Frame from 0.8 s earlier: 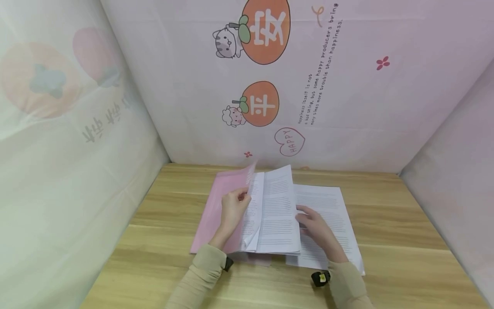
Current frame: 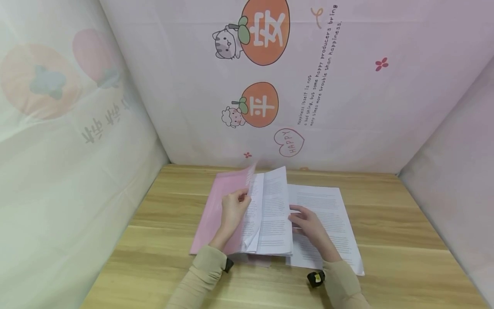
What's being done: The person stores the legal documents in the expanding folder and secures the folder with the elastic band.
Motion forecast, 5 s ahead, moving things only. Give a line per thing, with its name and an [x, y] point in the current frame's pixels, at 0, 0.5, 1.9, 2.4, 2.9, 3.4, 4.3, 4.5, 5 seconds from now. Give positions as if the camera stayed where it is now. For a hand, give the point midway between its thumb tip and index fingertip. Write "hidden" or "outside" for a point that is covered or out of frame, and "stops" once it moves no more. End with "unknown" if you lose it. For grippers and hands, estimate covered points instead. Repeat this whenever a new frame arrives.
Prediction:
right hand: [294, 212] [285, 213] [271, 215] [268, 216] [266, 216] [275, 214] [312, 217] [320, 218] [337, 222]

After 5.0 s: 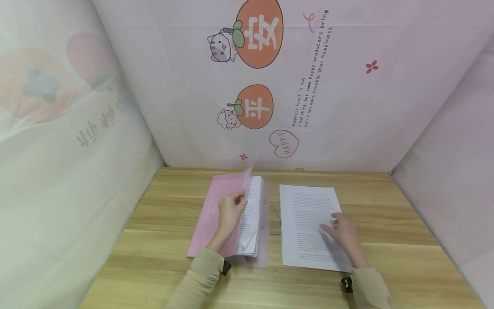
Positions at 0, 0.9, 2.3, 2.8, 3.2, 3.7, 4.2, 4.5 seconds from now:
right hand: [332, 221] [342, 225] [340, 234] [339, 231] [346, 226] [350, 223] [353, 222] [357, 222]

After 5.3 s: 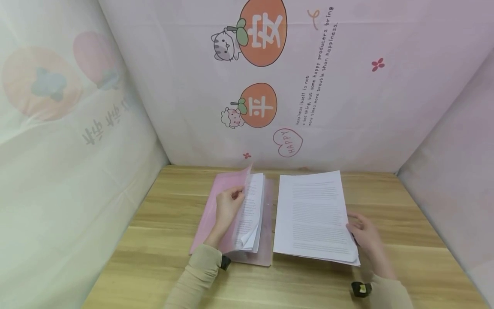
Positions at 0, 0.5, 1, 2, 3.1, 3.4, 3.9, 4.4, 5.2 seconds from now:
printed white document: [313, 215] [305, 215] [300, 216] [289, 214] [278, 214] [273, 216] [271, 217] [268, 217] [265, 215]
right hand: [353, 219] [344, 220] [339, 218] [323, 215] [311, 213] [305, 215] [300, 214] [293, 212] [282, 215]

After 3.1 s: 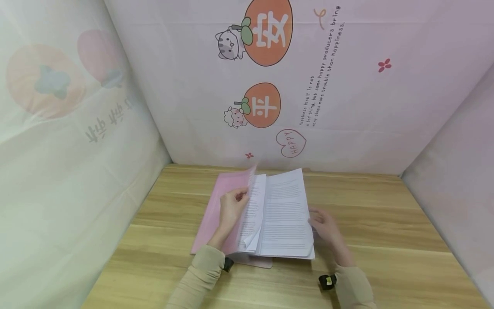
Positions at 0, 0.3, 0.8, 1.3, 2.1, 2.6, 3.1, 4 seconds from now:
printed white document: [280, 215] [275, 217] [273, 218] [270, 217] [268, 216] [266, 216] [265, 217] hidden
left hand: [252, 193] [252, 193] [252, 193] [253, 193] [254, 193] [253, 193] [253, 193] [264, 202]
right hand: [314, 215] [308, 216] [303, 215] [296, 214] [284, 216] [282, 220] [275, 221] [287, 221]

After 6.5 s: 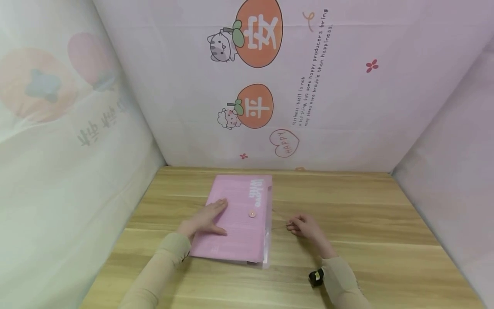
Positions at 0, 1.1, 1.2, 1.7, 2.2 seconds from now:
pink expanding folder: [234, 217] [250, 221] stops
left hand: [232, 218] [246, 224] stops
right hand: [295, 221] [281, 216] [279, 217] [274, 221] [270, 218]

